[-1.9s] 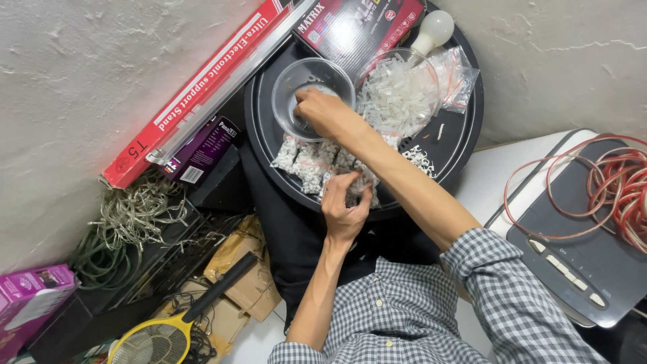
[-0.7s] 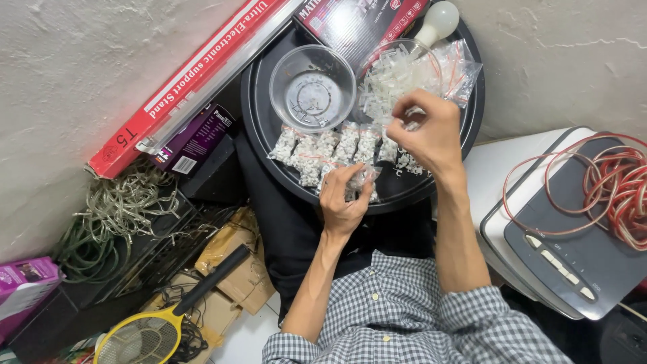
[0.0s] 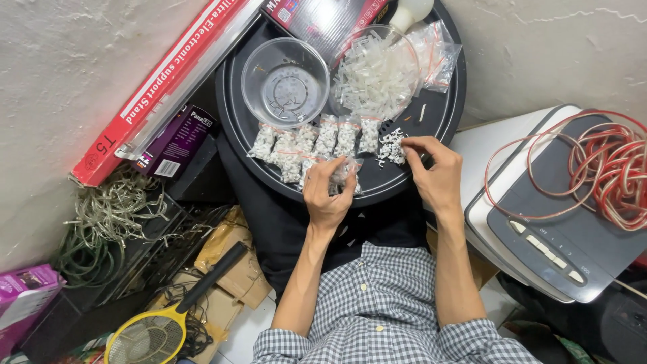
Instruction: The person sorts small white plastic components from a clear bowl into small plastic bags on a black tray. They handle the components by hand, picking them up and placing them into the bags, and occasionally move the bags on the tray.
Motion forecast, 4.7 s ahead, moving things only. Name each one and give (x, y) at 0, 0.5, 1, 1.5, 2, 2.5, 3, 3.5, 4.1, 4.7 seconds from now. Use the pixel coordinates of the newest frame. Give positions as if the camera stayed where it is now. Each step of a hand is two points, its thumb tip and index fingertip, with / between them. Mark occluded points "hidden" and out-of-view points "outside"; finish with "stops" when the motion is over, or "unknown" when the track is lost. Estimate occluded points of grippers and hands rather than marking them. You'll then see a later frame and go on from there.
small zip bag of white clips: (344, 174) (352, 175) (358, 170) (356, 173) (355, 178) (355, 161) (359, 158) (353, 161) stops
left hand: (352, 166)/(344, 157) (367, 175)/(358, 161) (374, 172)/(366, 148) (374, 174)/(368, 150) (371, 173)/(367, 155) (360, 168)/(347, 144) stops
right hand: (408, 148)/(401, 143) (431, 144)/(415, 126) (406, 149)/(415, 129) (367, 163)/(375, 143) (352, 182)/(363, 169) (376, 161)/(370, 160) (374, 161)/(385, 144) (367, 168)/(366, 160) (375, 152)/(374, 150) (374, 156)/(367, 162)

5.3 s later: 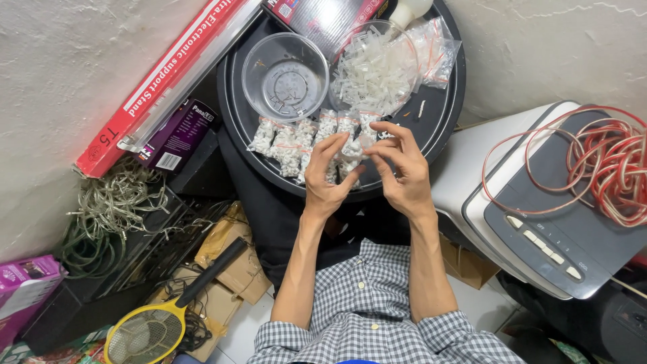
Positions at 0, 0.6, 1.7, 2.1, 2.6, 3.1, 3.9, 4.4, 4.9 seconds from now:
small zip bag of white clips: (352, 150) (339, 161) (352, 164) (349, 166) (340, 160) (346, 163) (355, 169) (347, 171) (342, 162)
left hand: (366, 164)/(348, 134) (344, 171)/(345, 132) (371, 172)/(361, 143) (369, 172)/(360, 145) (349, 163)/(347, 145) (363, 169)/(354, 141) (371, 174)/(366, 148) (365, 172)/(362, 148) (358, 164)/(350, 139)
right hand: (372, 151)/(363, 151) (382, 152)/(389, 140) (377, 147)/(375, 145) (365, 161)/(362, 157) (386, 154)/(383, 148) (375, 160)/(381, 161) (374, 158)/(365, 163) (360, 174)/(352, 162) (388, 140)/(389, 126)

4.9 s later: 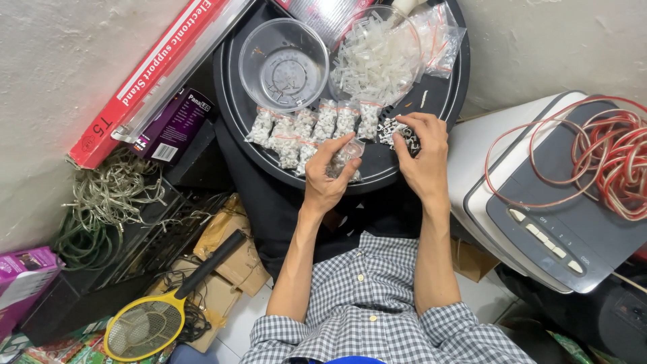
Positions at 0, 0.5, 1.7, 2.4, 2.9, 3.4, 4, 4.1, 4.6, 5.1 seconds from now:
left hand: (363, 158)/(355, 131) (367, 161)/(359, 136) (368, 165)/(363, 145) (368, 164)/(365, 146) (369, 162)/(362, 135) (369, 163)/(359, 136) (370, 165)/(362, 138) (372, 166)/(364, 138) stops
right hand: (394, 133)/(396, 119) (387, 123)/(386, 121) (369, 155)/(361, 143) (360, 167)/(357, 149) (408, 136)/(405, 127) (391, 123)/(395, 116) (401, 125)/(405, 122) (396, 134)/(400, 128) (368, 159)/(366, 156) (371, 152)/(373, 150)

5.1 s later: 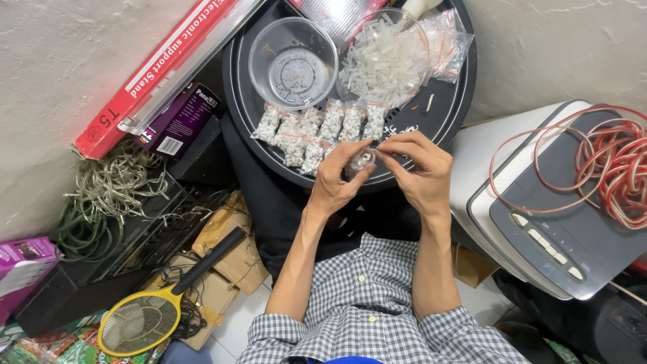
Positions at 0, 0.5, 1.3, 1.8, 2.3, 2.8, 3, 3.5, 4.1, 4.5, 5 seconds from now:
right hand: (378, 150)/(380, 148) (375, 157)/(373, 153) (385, 154)/(371, 149) (380, 166)/(367, 158) (383, 155)/(369, 146) (385, 156)/(372, 153) (381, 155)/(368, 152) (370, 161)/(368, 147) (365, 165)/(362, 156) (379, 150)/(374, 150) (379, 150)/(373, 149)

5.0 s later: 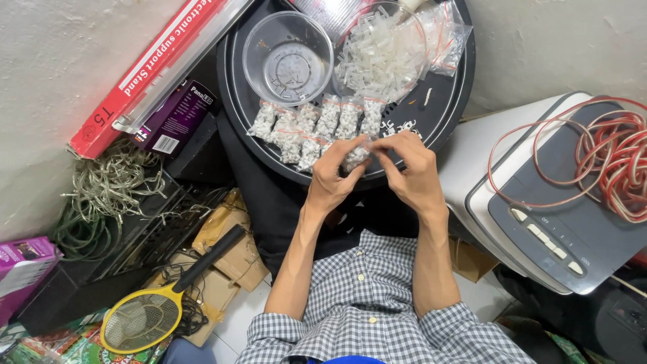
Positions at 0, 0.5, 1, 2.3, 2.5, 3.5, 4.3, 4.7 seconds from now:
small zip bag of white clips: (355, 157) (358, 156) (356, 158) (352, 160) (352, 158) (354, 160) (356, 163) (381, 164)
left hand: (371, 160)/(366, 136) (370, 161)/(367, 133) (371, 161)/(369, 141) (363, 162)/(363, 133) (366, 164)/(361, 132) (370, 166)/(365, 135) (370, 164)/(367, 136) (393, 169)/(398, 142)
right hand: (377, 149)/(371, 148) (379, 147)/(373, 147) (374, 152)/(366, 151) (359, 156)/(353, 152) (403, 133)/(399, 125) (385, 135)/(388, 134) (400, 135)/(401, 129) (414, 131)/(420, 124)

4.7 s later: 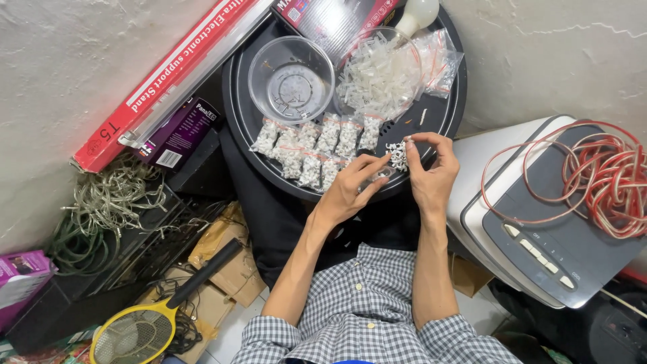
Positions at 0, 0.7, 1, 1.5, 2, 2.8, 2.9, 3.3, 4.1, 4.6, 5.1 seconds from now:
left hand: (388, 180)/(392, 154) (381, 175)/(375, 150) (382, 173)/(368, 150) (381, 172)/(370, 151) (379, 172)/(371, 151) (381, 173)/(373, 155) (382, 175)/(373, 155) (383, 173)/(372, 159) (381, 173)/(372, 148) stops
right hand: (407, 144)/(411, 138) (377, 155)/(378, 148) (384, 154)/(383, 149) (380, 165)/(380, 161) (396, 159)/(385, 149) (368, 174)/(369, 150) (368, 178)/(370, 151) (372, 178)/(372, 157) (387, 163)/(391, 144) (387, 154)/(390, 147) (390, 149)/(391, 148)

